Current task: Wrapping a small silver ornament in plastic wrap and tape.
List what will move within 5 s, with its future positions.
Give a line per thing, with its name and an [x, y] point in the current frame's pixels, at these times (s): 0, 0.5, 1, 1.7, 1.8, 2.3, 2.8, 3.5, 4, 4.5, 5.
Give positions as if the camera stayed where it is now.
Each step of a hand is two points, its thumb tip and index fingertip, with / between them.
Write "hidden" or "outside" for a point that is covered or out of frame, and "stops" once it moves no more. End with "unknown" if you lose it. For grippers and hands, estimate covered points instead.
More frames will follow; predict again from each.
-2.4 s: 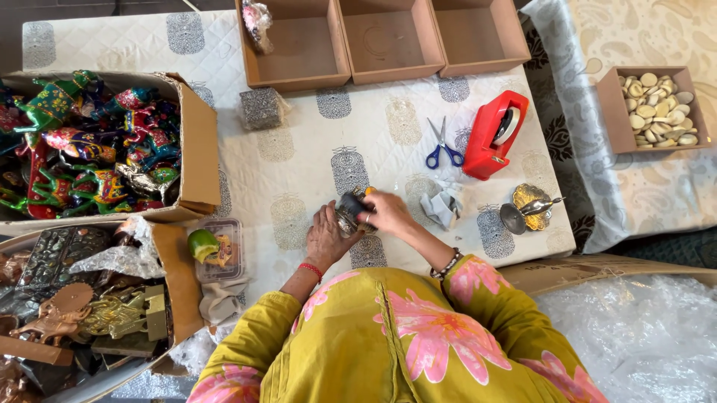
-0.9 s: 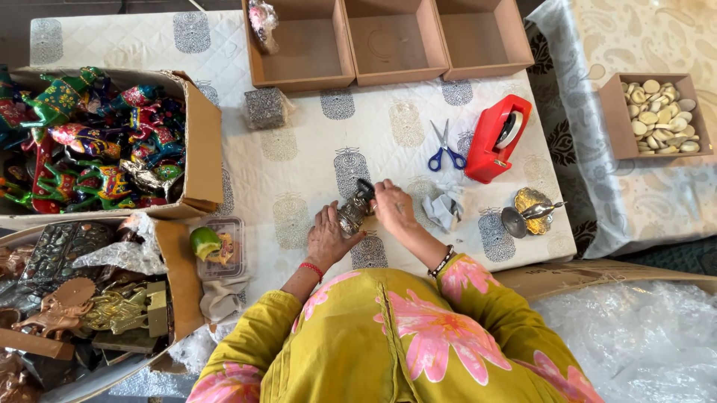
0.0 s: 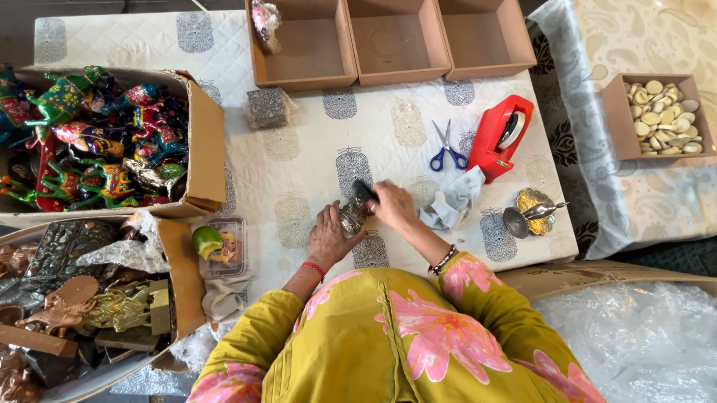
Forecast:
black scrubbing brush: [365, 193] [361, 198] [360, 204] [356, 210] [369, 191] [357, 207] [361, 201] [360, 204] [364, 194] [349, 208] [371, 190]
right hand: [370, 205]/[373, 193] [366, 211]/[371, 198] [367, 211]/[371, 199] [361, 216]/[367, 203] [372, 206]/[378, 194] [362, 215]/[368, 201] [365, 211]/[371, 198] [366, 213]/[370, 200] [367, 210]/[372, 196] [356, 216]/[360, 205] [372, 203]/[377, 192]

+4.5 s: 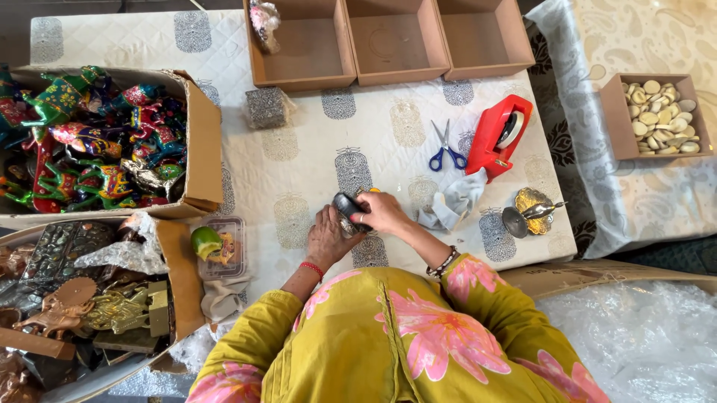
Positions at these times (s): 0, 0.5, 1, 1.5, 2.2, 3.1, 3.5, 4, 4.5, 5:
small silver figurine: [353, 218] [356, 211] [353, 216] [353, 216] [355, 214] [360, 210] [368, 231] [361, 239] [352, 224] [352, 227]
black scrubbing brush: [348, 208] [370, 190] [353, 206] [361, 200] [353, 214] [387, 204] [400, 205] [397, 208] [372, 216] [367, 217]
left hand: [365, 237]/[335, 205] [365, 236]/[335, 201] [365, 236]/[335, 201] [365, 238]/[335, 203] [364, 237]/[335, 203] [362, 241]/[349, 199] [354, 221]/[343, 207] [360, 263]/[351, 225] [361, 238]/[338, 218] [356, 247]/[341, 215]
right hand: [355, 216]/[359, 205] [371, 203]/[376, 192] [357, 215]/[363, 202] [364, 209]/[369, 196] [359, 222]/[361, 208] [389, 208]/[388, 202] [403, 206]/[403, 201] [397, 212]/[399, 204] [374, 228]/[374, 212] [378, 220]/[372, 209]

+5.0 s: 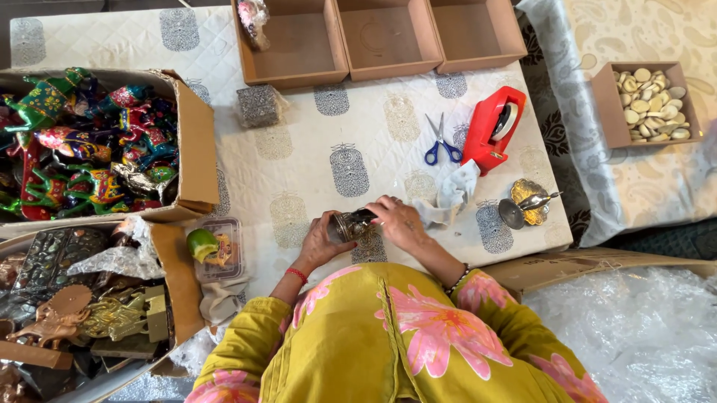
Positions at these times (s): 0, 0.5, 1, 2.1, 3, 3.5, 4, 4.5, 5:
black scrubbing brush: [365, 216] [367, 214] [371, 213] [384, 214] [374, 199] [366, 204] [362, 211] [360, 208] [344, 209]
left hand: [354, 246]/[338, 214] [353, 247]/[339, 214] [353, 246]/[338, 213] [354, 238]/[334, 204] stops
right hand: [376, 218]/[370, 207] [380, 216]/[371, 205] [387, 213]/[378, 201] [384, 223]/[391, 211] [389, 195]/[377, 189] [383, 203]/[366, 194] [382, 211]/[365, 203] [378, 209]/[365, 198] [350, 218]/[350, 201]

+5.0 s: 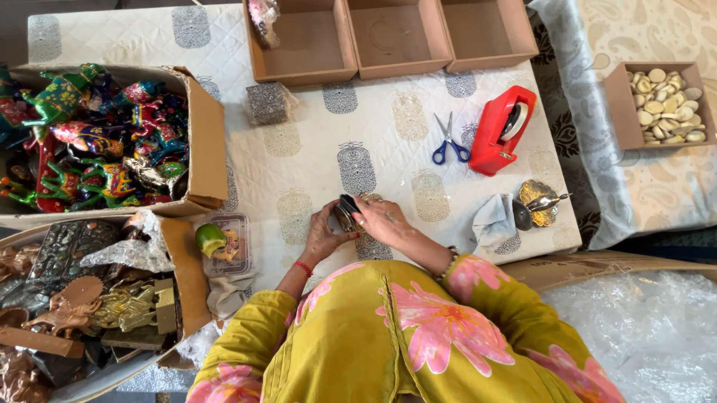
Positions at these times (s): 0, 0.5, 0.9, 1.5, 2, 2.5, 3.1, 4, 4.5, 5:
black scrubbing brush: [351, 206] [341, 198] [374, 207] [381, 203] [378, 201] [378, 199] [351, 210] [374, 190] [400, 206] [380, 196]
right hand: [356, 215]/[357, 198] [345, 204]/[350, 193] [384, 214]/[379, 198] [397, 204]/[381, 195] [396, 202]/[383, 194] [393, 198]/[381, 188] [362, 218]/[361, 199] [381, 195]/[383, 199] [402, 209]/[404, 197] [389, 198]/[381, 191]

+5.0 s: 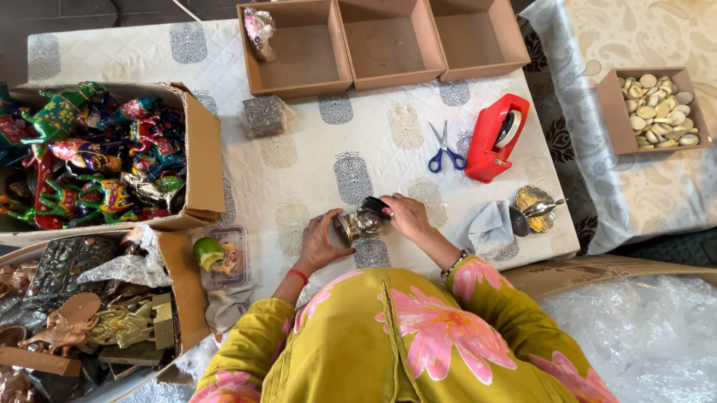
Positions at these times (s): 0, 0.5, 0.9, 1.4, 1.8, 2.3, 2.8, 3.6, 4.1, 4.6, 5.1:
small silver figurine: [357, 225] [356, 228] [360, 228] [361, 228] [354, 223] [346, 217] [342, 220] [356, 218] [354, 221] [356, 222] [360, 227]
black scrubbing brush: [378, 207] [366, 212] [362, 216] [380, 211] [376, 213] [345, 216] [348, 215] [393, 210] [384, 212] stops
left hand: [353, 250]/[340, 210] [352, 254]/[340, 213] [351, 250]/[346, 213] [348, 249]/[345, 215] [346, 245]/[342, 211] [350, 236]/[335, 205] [353, 238]/[338, 205] [353, 239]/[339, 205] [353, 241]/[339, 206] [353, 246]/[341, 206] [356, 256]/[345, 212]
right hand: [386, 208]/[378, 202] [380, 216]/[369, 205] [372, 221]/[366, 209] [388, 217]/[382, 208] [386, 216]/[378, 203] [353, 228]/[353, 210] [349, 225]/[358, 215] [408, 222]/[404, 208] [398, 216]/[385, 206] [405, 215]/[397, 203] [393, 220]/[391, 209]

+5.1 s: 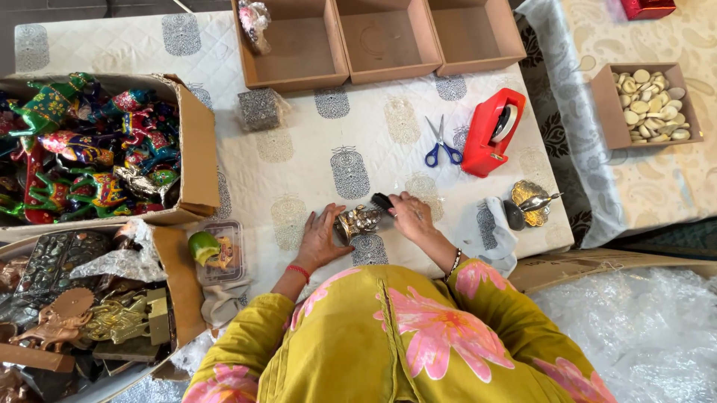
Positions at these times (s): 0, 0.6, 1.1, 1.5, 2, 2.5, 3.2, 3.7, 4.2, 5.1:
black scrubbing brush: [383, 204] [364, 216] [362, 219] [383, 213] [380, 211] [385, 211] [389, 196] [361, 194] [345, 205] [342, 208]
left hand: [353, 250]/[342, 206] [358, 251]/[343, 210] [357, 251]/[342, 211] [360, 251]/[342, 215] [361, 250]/[340, 219] [361, 250]/[343, 218] [355, 238]/[334, 198] stops
right hand: [390, 214]/[388, 203] [380, 218]/[365, 208] [376, 221]/[363, 209] [397, 220]/[387, 206] [390, 218]/[384, 203] [395, 219]/[392, 204] [391, 205]/[394, 193] [380, 205]/[367, 188] [368, 205]/[355, 192] [365, 208]/[352, 194]

